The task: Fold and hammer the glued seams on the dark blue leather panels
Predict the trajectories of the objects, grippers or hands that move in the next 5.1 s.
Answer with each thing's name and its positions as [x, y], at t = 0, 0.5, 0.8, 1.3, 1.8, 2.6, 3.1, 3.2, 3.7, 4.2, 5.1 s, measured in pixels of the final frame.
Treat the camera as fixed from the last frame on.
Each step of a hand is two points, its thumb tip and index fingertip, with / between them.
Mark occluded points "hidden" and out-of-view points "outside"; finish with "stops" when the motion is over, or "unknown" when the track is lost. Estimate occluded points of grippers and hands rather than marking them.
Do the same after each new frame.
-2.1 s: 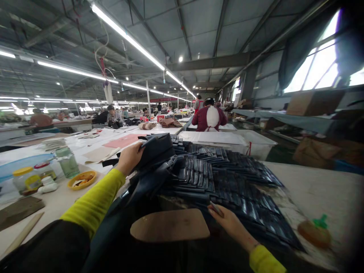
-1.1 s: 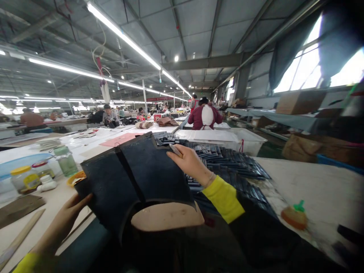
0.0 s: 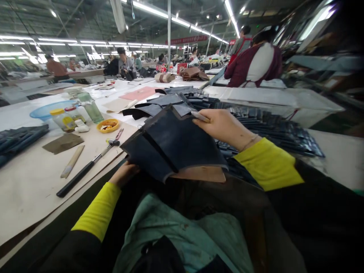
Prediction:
dark blue leather panel with black seam tape: [168, 148] [192, 179] [193, 182] [201, 183] [198, 178] [193, 171] [194, 172] [194, 172] [191, 173] [188, 174] [190, 178]
small metal folding tool: [200, 117] [223, 157] [226, 175] [228, 165] [235, 165] [249, 165] [235, 172] [233, 171] [223, 170] [209, 168] [195, 169]
left hand: [139, 167]/[139, 160] [160, 175]/[159, 163] [160, 165]/[158, 159] [204, 164]/[205, 157] [214, 175]/[223, 167] [220, 176]/[223, 172] [219, 173]/[220, 173] [219, 174]/[221, 172] [213, 177]/[219, 171] [202, 175]/[206, 170] [187, 177]/[191, 168]
right hand: [195, 122]/[202, 126] [222, 160]/[225, 164] [223, 175]/[221, 168] [226, 167]/[222, 163] unknown

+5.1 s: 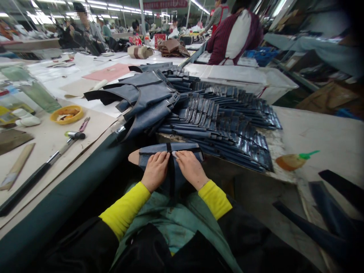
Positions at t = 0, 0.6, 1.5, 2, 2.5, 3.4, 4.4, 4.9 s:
small metal folding tool: [175, 154] [172, 154] [171, 149] [187, 151] [197, 150] [155, 154] [154, 153] [169, 152]
left hand: [167, 164]/[171, 154] [165, 160]/[167, 156] [168, 162]/[171, 155] [172, 162]/[176, 153] [172, 163]/[176, 153] [151, 162]/[153, 154] [143, 162]/[145, 153] [60, 165]/[54, 157]
right hand: [178, 159]/[174, 154] [174, 155]/[172, 156] [175, 154]/[170, 149] [190, 157]/[185, 151] [198, 156]/[193, 150] [158, 159]/[153, 154] [158, 157]/[154, 153] [172, 157]/[168, 152]

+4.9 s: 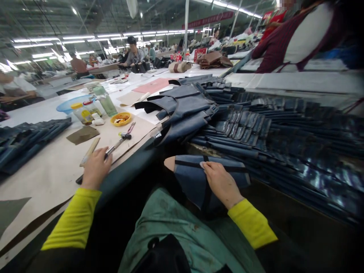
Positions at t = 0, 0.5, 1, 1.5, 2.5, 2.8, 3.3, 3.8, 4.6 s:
dark blue leather panel with black seam tape: [206, 180] [207, 181] [210, 181] [210, 181] [214, 181] [213, 182] [208, 178] stops
hammer with black grip: [108, 152] [140, 164] [180, 177] [178, 180] [198, 176] [204, 178] [208, 181] [156, 180] [158, 182]
small metal folding tool: [203, 165] [219, 173] [223, 176] [224, 177] [230, 183] [229, 182] [225, 181] stops
right hand: [206, 170]/[201, 164] [222, 181]/[218, 172] [226, 185]/[222, 175] [227, 186]/[222, 175] [231, 190]/[225, 178] stops

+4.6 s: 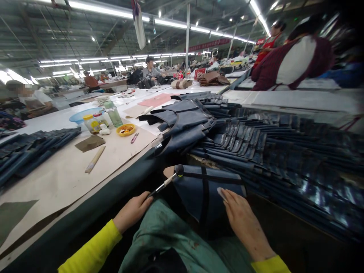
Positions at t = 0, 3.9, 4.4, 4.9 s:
dark blue leather panel with black seam tape: [185, 112] [185, 112] [182, 111] [181, 119]
hammer with black grip: [156, 191] [132, 149] stops
small metal folding tool: [222, 193] hidden hidden [332, 219]
left hand: [150, 197]/[152, 198] [176, 146]/[177, 138] [168, 118]/[167, 120] [165, 127]/[167, 122]

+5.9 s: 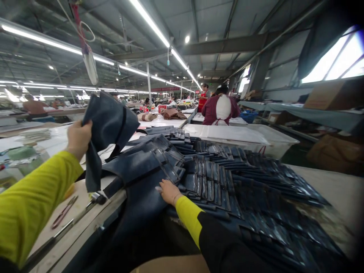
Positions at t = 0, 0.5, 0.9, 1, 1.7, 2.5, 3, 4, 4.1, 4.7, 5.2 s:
dark blue leather panel with black seam tape: hidden hidden [100, 174] [118, 188] outside outside outside outside outside outside outside
small metal folding tool: [159, 189] [159, 178] [191, 204] [206, 216] [199, 239] [241, 259] outside outside outside outside outside
right hand: [161, 192]/[159, 184] [152, 180]/[152, 186] unknown

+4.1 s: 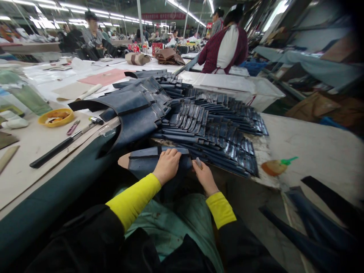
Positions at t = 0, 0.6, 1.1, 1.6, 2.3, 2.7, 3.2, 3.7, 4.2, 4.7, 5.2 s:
small metal folding tool: [199, 163] [199, 168] [195, 158] [186, 155] [170, 156] [159, 159] stops
left hand: [178, 160]/[181, 157] [180, 160]/[181, 160] [184, 164]/[188, 157] [179, 165]/[184, 158] [164, 165]/[168, 157] [152, 167]/[155, 157] [151, 166]/[153, 158] [152, 163]/[155, 159] [150, 163]/[151, 160] [152, 161]/[152, 161] [154, 165]/[159, 161]
right hand: [193, 161]/[191, 163] [193, 166]/[191, 165] [196, 162]/[196, 152] [188, 159]/[184, 155] [171, 162]/[168, 156] [162, 165]/[159, 158] [164, 161]/[160, 159] [164, 161]/[159, 159] stops

